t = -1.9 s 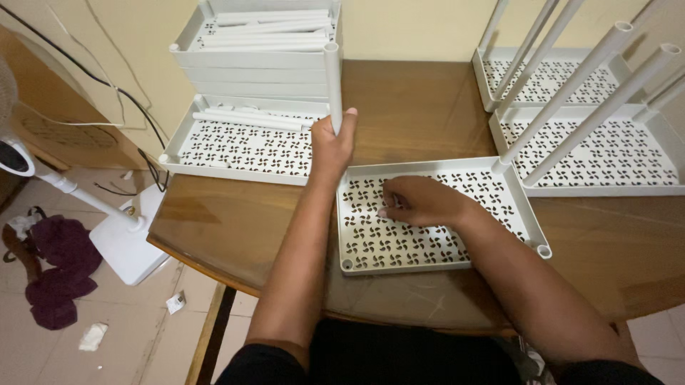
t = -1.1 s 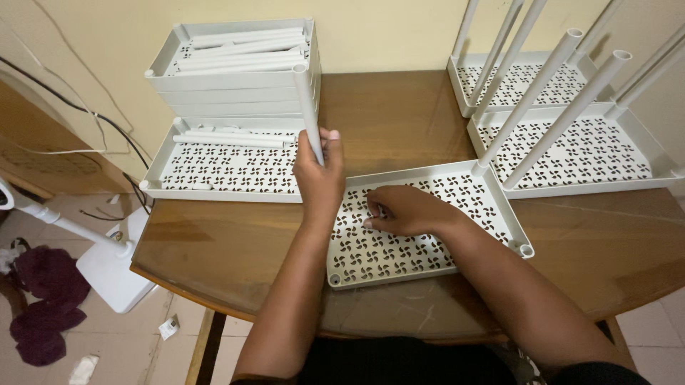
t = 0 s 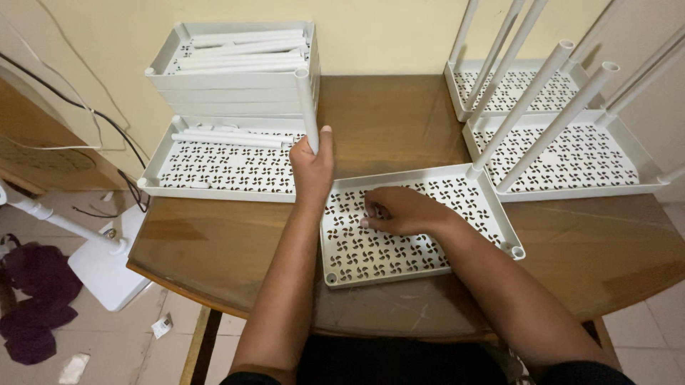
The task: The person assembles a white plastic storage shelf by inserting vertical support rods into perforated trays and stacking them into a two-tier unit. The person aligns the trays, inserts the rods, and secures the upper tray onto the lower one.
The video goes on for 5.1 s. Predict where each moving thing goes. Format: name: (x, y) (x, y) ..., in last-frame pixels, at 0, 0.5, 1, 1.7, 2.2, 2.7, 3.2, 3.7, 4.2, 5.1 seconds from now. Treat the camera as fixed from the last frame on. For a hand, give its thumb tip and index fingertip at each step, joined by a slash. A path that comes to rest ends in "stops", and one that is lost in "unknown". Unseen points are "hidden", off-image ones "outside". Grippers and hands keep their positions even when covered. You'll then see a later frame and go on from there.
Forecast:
white perforated tray: (417, 225) (417, 226) (419, 226) (418, 225) (418, 226) (421, 227) (421, 227) (423, 224) (414, 206) (403, 187)
white plastic support rod: (310, 126) (312, 124) (313, 125) (311, 125) (311, 127) (316, 128) (312, 127) (308, 88) stops
white plastic support rod: (226, 140) (226, 140) (226, 140) (226, 140) (226, 140) (226, 140) (226, 140) (228, 137) (230, 138) (265, 129)
white plastic support rod: (239, 136) (239, 136) (239, 136) (239, 136) (239, 136) (239, 136) (239, 136) (239, 133) (242, 134) (260, 119)
left hand: (328, 128)/(324, 158) (335, 125)/(321, 161) (336, 128)/(328, 159) (335, 129)/(320, 160) (339, 131)/(323, 161) (337, 133)/(329, 157) (318, 131)/(334, 151) (274, 153)/(284, 135) (276, 154)/(286, 139) (289, 135)/(304, 115)
right hand: (360, 225)/(375, 215) (362, 226)/(377, 217) (362, 225)/(377, 215) (361, 226)/(377, 216) (363, 228)/(379, 218) (364, 227)/(380, 219) (367, 226)/(379, 218) (364, 225)/(379, 216) (360, 206)/(372, 194) (352, 168)/(362, 160)

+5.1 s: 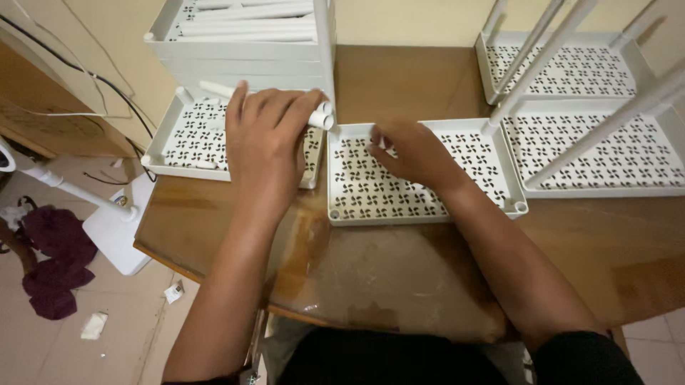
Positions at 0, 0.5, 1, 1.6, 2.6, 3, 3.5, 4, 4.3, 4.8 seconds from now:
white perforated tray: (422, 171) (424, 178) (424, 178) (424, 178) (424, 178) (425, 171) (421, 156) (421, 152) stops
white plastic support rod: (273, 108) (341, 125) (434, 104) (401, 121) (322, 132) (308, 116) (314, 125) (320, 115) (320, 120) (335, 127)
white plastic support rod: (268, 97) (372, 135) (466, 116) (431, 137) (405, 152) (406, 153) (409, 159) (407, 152) stops
left hand: (300, 114)/(317, 92) (360, 122)/(360, 89) (356, 139)/(341, 82) (354, 150)/(337, 97) (338, 133)/(346, 127) (310, 135)/(340, 144) (314, 139)/(335, 153) (318, 134)/(338, 152) (342, 137)/(346, 153) (358, 140)/(353, 163)
right hand: (367, 149)/(378, 141) (355, 179)/(341, 157) (430, 131)/(417, 136) (405, 151)/(391, 159) (388, 166)/(373, 172) (412, 169)/(417, 165) (403, 185)/(416, 144) (403, 181)/(417, 141) stops

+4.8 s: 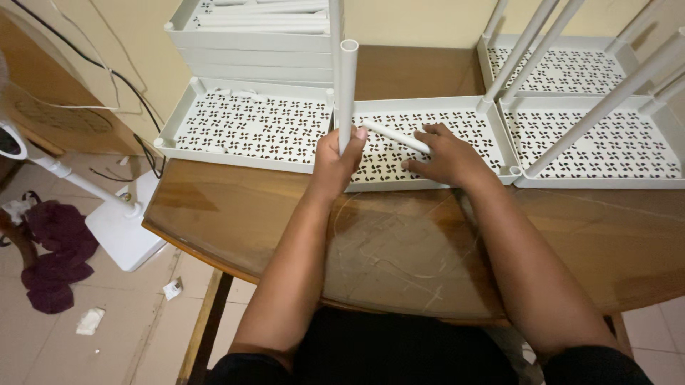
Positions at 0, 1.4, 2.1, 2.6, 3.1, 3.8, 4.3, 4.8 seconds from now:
left hand: (366, 130)/(360, 153) (352, 116)/(356, 112) (360, 108)/(354, 136) (353, 122)/(356, 126) (357, 114)/(355, 150) (354, 116)/(355, 138) (353, 106)/(351, 147) (353, 117)/(348, 146)
right hand: (406, 169)/(420, 135) (407, 157)/(421, 132) (405, 159)/(418, 135) (405, 158)/(420, 132) (406, 156)/(420, 132) (406, 153)/(419, 131) stops

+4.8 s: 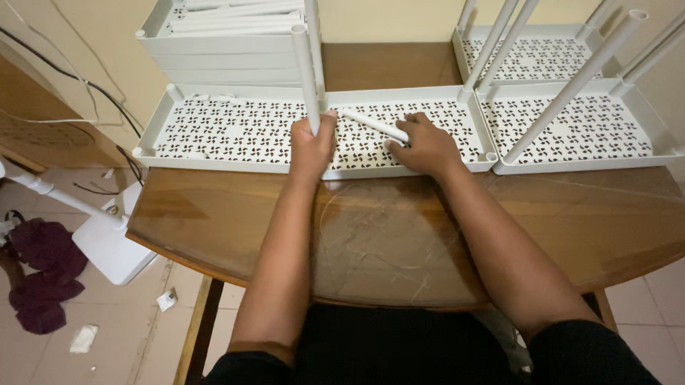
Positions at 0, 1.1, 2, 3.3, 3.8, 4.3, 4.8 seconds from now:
white perforated tray: (401, 132) (403, 126) (397, 134) (378, 129) stops
white plastic support rod: (310, 101) (309, 67) stops
white plastic support rod: (389, 129) (389, 126) (514, 57) (531, 79) (512, 78) stops
left hand: (333, 114)/(329, 143) (381, 150)/(376, 138) (386, 174)/(383, 166) (409, 172)/(407, 152) (405, 169)/(406, 152) stops
right hand: (389, 145)/(400, 125) (391, 139)/(400, 122) (499, 58)/(491, 55) (519, 53)/(519, 92) (494, 63)/(496, 101) (489, 79)/(478, 107) (485, 80)/(487, 119)

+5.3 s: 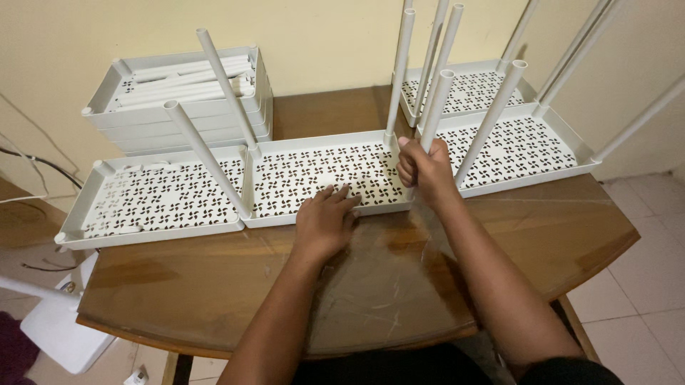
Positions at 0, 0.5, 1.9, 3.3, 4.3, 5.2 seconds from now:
white perforated tray: (329, 178) (325, 180) (326, 179) (334, 178) (338, 171) (340, 147)
white plastic support rod: (429, 130) (428, 136) (429, 136) (439, 139) (375, 85) (375, 85)
left hand: (356, 214)/(358, 197) (356, 215)/(358, 199) (354, 216)/(358, 201) (347, 218)/(352, 198) (336, 209)/(343, 189) (341, 219)/(336, 184)
right hand: (404, 140)/(418, 163) (408, 142)/(419, 165) (403, 152)/(420, 172) (418, 148)/(415, 169) (352, 205)/(357, 202) (354, 177)/(358, 177)

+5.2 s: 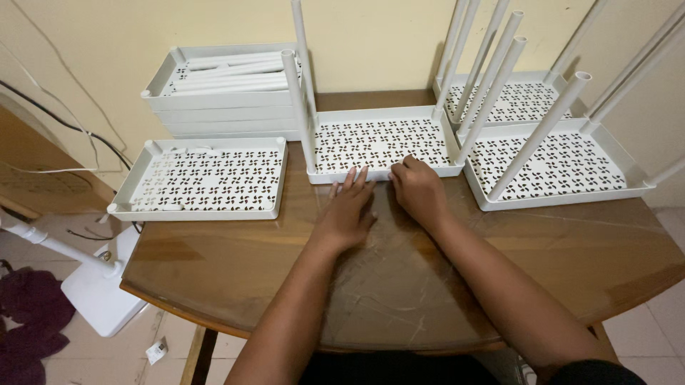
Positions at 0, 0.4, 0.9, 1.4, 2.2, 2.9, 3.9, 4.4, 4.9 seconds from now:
white perforated tray: (382, 143) (379, 130) (376, 118) (374, 117) stops
white perforated tray with small clips: (203, 180) (203, 180) (203, 180) (203, 180) (200, 185) (284, 200) (354, 193) stops
left hand: (374, 216)/(372, 180) (376, 217)/(361, 180) (380, 226)/(359, 183) (358, 203)/(352, 186) (321, 199)/(296, 179) (384, 226)/(376, 210) (337, 214)/(338, 213) (339, 219)/(341, 219) (337, 210)/(342, 214)
right hand: (392, 175)/(396, 175) (388, 159)/(392, 162) (384, 145)/(385, 140) (375, 156)/(383, 129) (368, 164)/(371, 151) (360, 175)/(365, 166) (374, 186)/(377, 175) (349, 197)/(345, 167) (348, 196)/(349, 177)

